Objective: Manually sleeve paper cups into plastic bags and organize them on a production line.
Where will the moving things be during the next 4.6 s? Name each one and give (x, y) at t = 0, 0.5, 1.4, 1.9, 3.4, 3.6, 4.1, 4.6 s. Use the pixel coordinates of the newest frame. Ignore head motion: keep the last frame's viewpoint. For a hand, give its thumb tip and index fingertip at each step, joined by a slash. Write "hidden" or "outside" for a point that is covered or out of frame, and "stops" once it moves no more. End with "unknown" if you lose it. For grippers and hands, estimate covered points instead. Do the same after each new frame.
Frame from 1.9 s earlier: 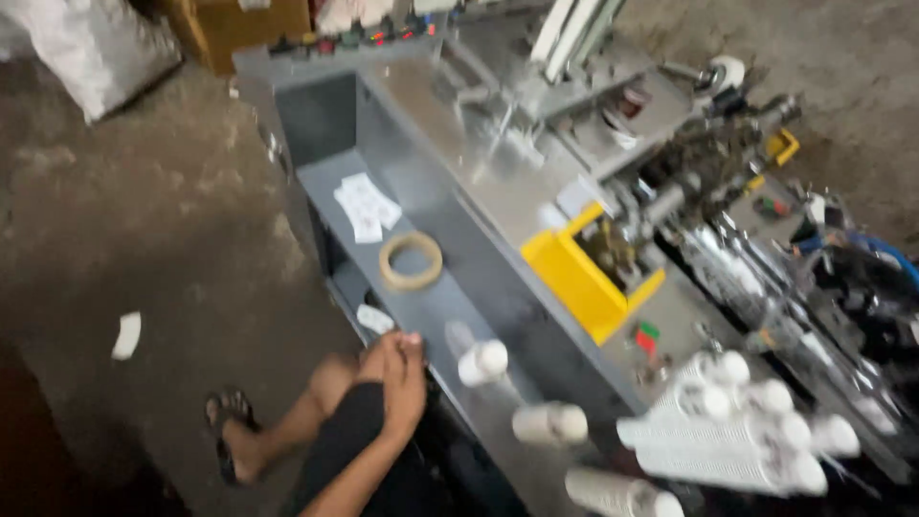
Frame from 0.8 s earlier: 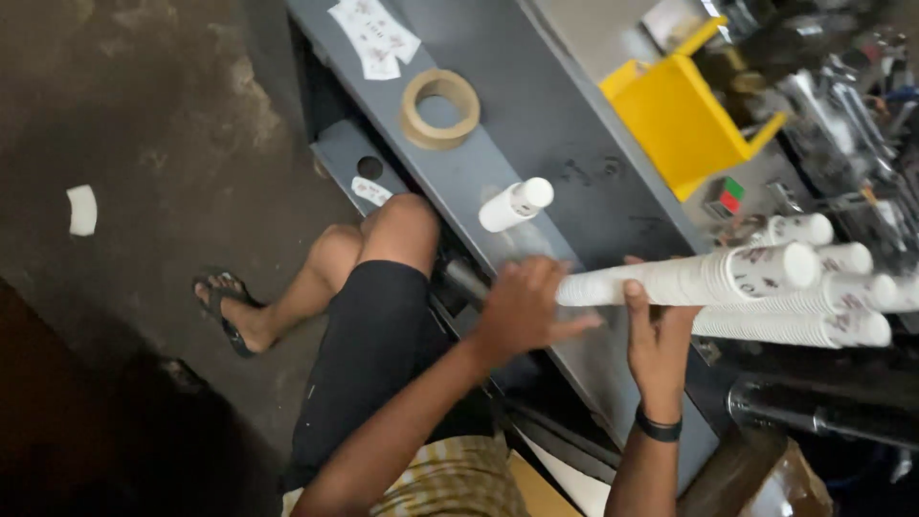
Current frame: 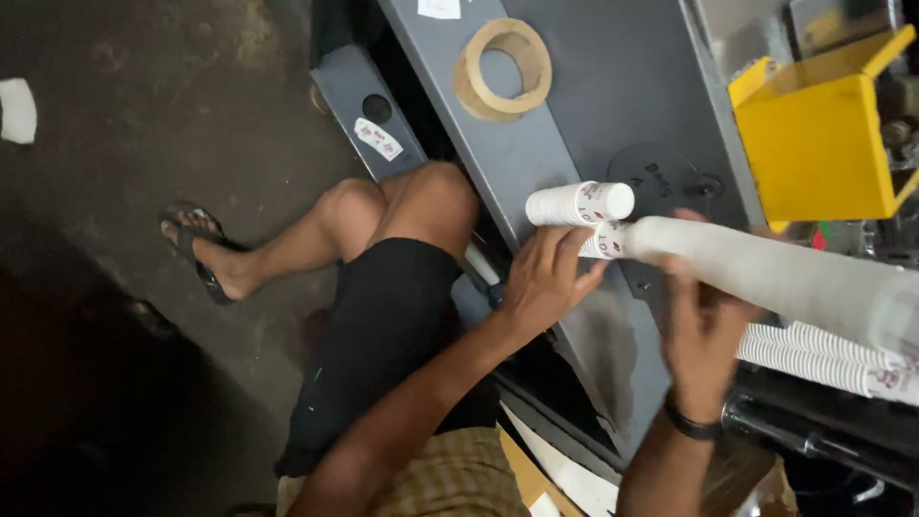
stack of white paper cups: (768, 280) (675, 281) outside (822, 432) (797, 415) (806, 436) (831, 425) (799, 433)
left hand: (603, 267)/(590, 230) (614, 295)/(605, 257) (619, 333)/(619, 307) (625, 381)/(634, 323) (627, 356)/(625, 321) (639, 362)/(634, 324) (634, 350)/(632, 319) (637, 376)/(633, 338)
right hand: (670, 264)/(732, 229) (640, 293)/(706, 262) outside (874, 450)/(893, 420) (691, 392)/(766, 371) (712, 393)/(793, 390) (722, 377)/(776, 353) (708, 401)/(755, 391)

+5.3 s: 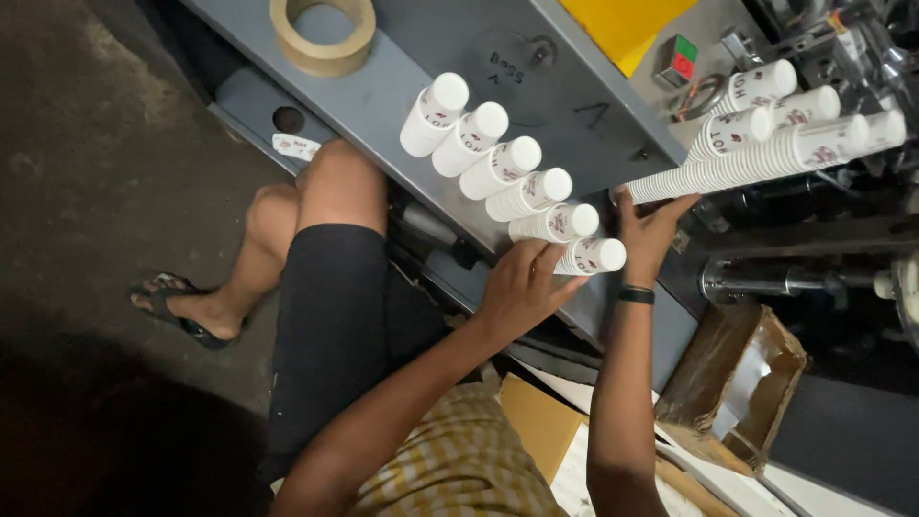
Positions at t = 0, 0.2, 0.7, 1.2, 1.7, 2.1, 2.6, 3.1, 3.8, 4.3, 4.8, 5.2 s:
stack of white paper cups: (747, 162) (762, 169) (735, 297) (697, 306) (755, 347) (696, 319) (683, 325) (672, 221) (660, 218) stops
short stack of white paper cups: hidden hidden hidden hidden hidden (615, 308) (620, 307) (640, 309) stops
bunch of clear plastic bags: hidden hidden hidden hidden hidden hidden hidden hidden (752, 360) (840, 469) (576, 351) (420, 333)
left hand: (582, 279)/(560, 245) (583, 279)/(564, 244) (576, 276)/(563, 241) (591, 310)/(582, 274) (619, 337)/(602, 296) (606, 330)/(604, 294) (608, 329)/(607, 295) (589, 325)/(591, 308) (570, 331)/(570, 316) (769, 474)/(762, 412) (528, 354)/(549, 352) (332, 331)/(331, 305)
right hand: (628, 189)/(696, 184) (640, 214)/(720, 203) (612, 271)/(630, 241) (637, 309)/(681, 274) (674, 334)/(731, 298) (635, 331)/(682, 294) (648, 325)/(705, 299) (652, 229)/(698, 219) (747, 369)/(753, 365) (861, 493)/(861, 500) (613, 361)/(614, 367) (466, 356)/(472, 362)

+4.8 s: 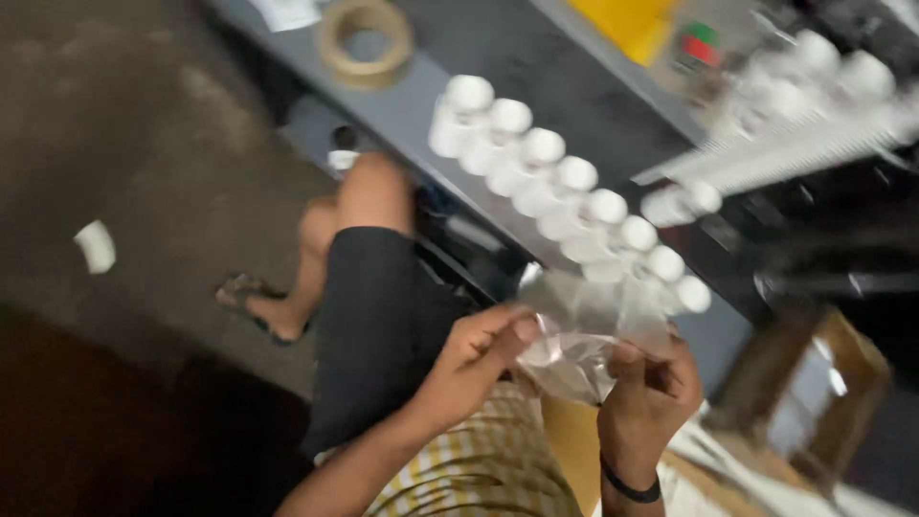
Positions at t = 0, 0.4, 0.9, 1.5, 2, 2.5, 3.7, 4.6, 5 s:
short stack of white paper cups: (675, 294) (675, 294) (675, 294) (675, 294) (675, 294) (678, 311) (283, 291) hidden hidden
bunch of clear plastic bags: (582, 333) (426, 307) (383, 322) (478, 278) (528, 361) (755, 320) (684, 384) (530, 339) (515, 362)
clear plastic sleeve: hidden hidden hidden (291, 320) (452, 282) (675, 257) (287, 291) hidden hidden
left hand: (530, 332)/(554, 333) (349, 304)/(352, 284) (378, 338)/(388, 330) (223, 315)/(225, 315) (446, 327)/(440, 314) (643, 363)/(678, 354) (295, 292)/(325, 281) (437, 326)/(436, 310) (384, 322)/(383, 335)
right hand: (622, 345)/(624, 352) (468, 329)/(471, 333) (401, 384)/(383, 297) (472, 300)/(481, 305) (495, 371)/(488, 368) (694, 341)/(709, 315) (642, 414)/(678, 337) (538, 367)/(549, 331) (516, 370)/(516, 350)

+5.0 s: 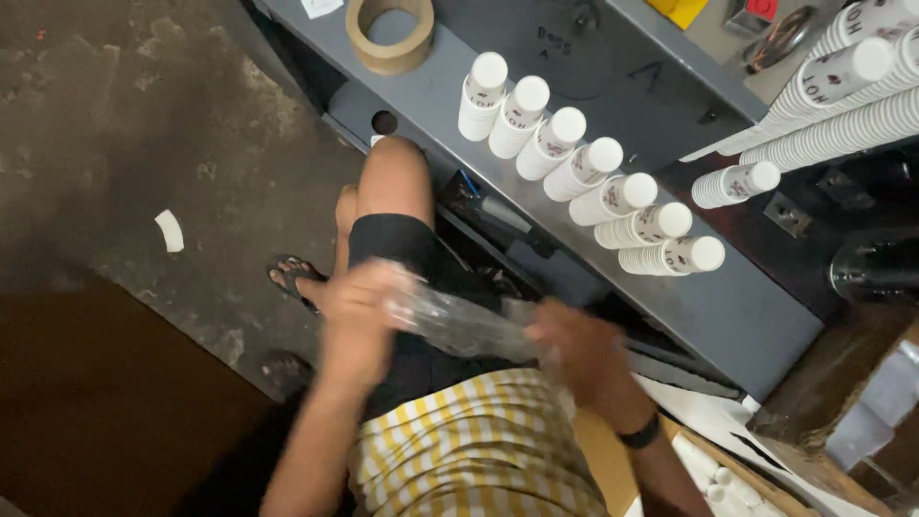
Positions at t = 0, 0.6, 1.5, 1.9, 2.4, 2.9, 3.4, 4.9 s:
stack of white paper cups: (643, 227) (643, 227) (643, 227) (643, 227) (643, 227) (643, 227) (643, 227) (581, 331)
short stack of white paper cups: (672, 257) (672, 257) (667, 265) (629, 375) (499, 351) hidden hidden hidden
bunch of clear plastic bags: (538, 337) (579, 374) (690, 316) (543, 404) (599, 314) (555, 376) (522, 323) hidden
clear plastic sleeve: (452, 322) (470, 258) (668, 268) (631, 375) (500, 351) hidden hidden hidden
left hand: (402, 292)/(402, 305) (526, 338)/(516, 329) (620, 301)/(651, 287) (577, 349)/(568, 317) (486, 325)/(494, 300) (539, 366)/(542, 367) (519, 362)/(500, 366) (529, 285)/(547, 274)
right hand: (539, 345)/(541, 325) (569, 355)/(550, 341) (692, 288)/(702, 252) (540, 374)/(544, 365) (572, 336)/(590, 294) (529, 418)/(542, 314) (522, 353)/(551, 348) (598, 304)/(601, 289)

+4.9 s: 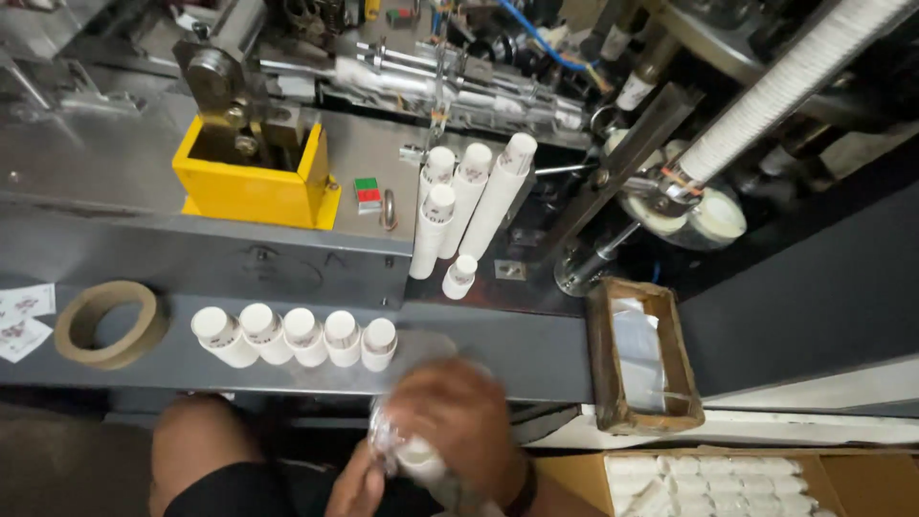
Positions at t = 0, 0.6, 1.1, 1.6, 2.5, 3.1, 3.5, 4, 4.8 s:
stack of white paper cups: (419, 460) (469, 502) hidden hidden hidden hidden hidden hidden hidden
long stack of white paper cups: (790, 86) (790, 86) (838, 36) (741, 118) (537, 290) (433, 303) (432, 307) (467, 296) (460, 333)
left hand: (377, 445)/(389, 422) (408, 503)/(401, 489) (371, 492)/(365, 474) (422, 430)/(413, 425) (455, 390)/(423, 344) (426, 357)/(384, 348) (430, 356)/(384, 349) (433, 359)/(386, 347) (457, 371)/(421, 358)
right hand: (393, 439)/(390, 425) outside/(473, 496) (703, 148)/(762, 107) outside (653, 270)/(665, 185) (414, 342)/(416, 288) (423, 341)/(418, 303) (432, 340)/(431, 317) (456, 368)/(449, 323)

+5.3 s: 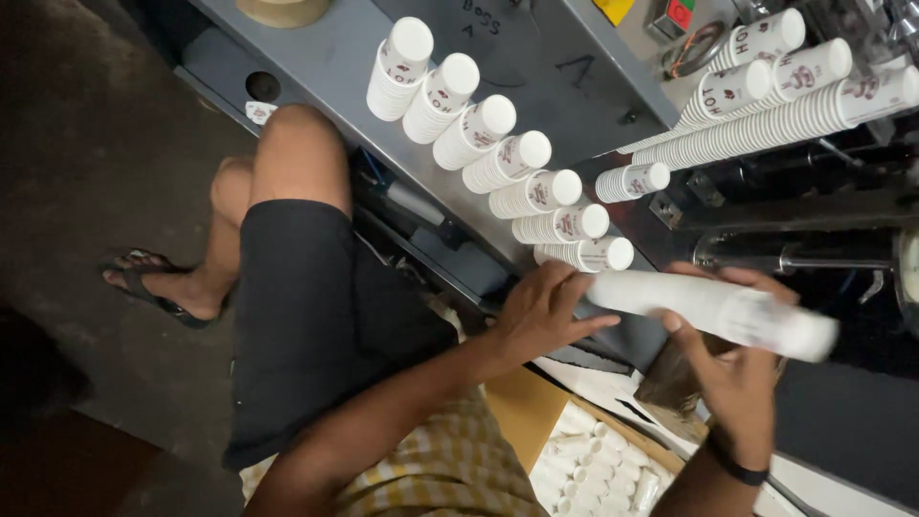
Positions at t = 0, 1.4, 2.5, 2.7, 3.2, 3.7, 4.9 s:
clear plastic bags: hidden (738, 380) (748, 397) (805, 438) (605, 455) (286, 351) (309, 388)
left hand: (609, 315)/(587, 274) (573, 316)/(575, 292) (569, 331)/(572, 305) (600, 365)/(602, 348) (561, 476)/(580, 442) (215, 388)/(223, 372) (291, 408)/(299, 408)
right hand: (660, 315)/(709, 272) (730, 381)/(739, 378) (777, 409)/(778, 404) (855, 457)/(848, 450) (617, 435)/(617, 412) (381, 302)/(360, 299) (315, 430)/(316, 374)

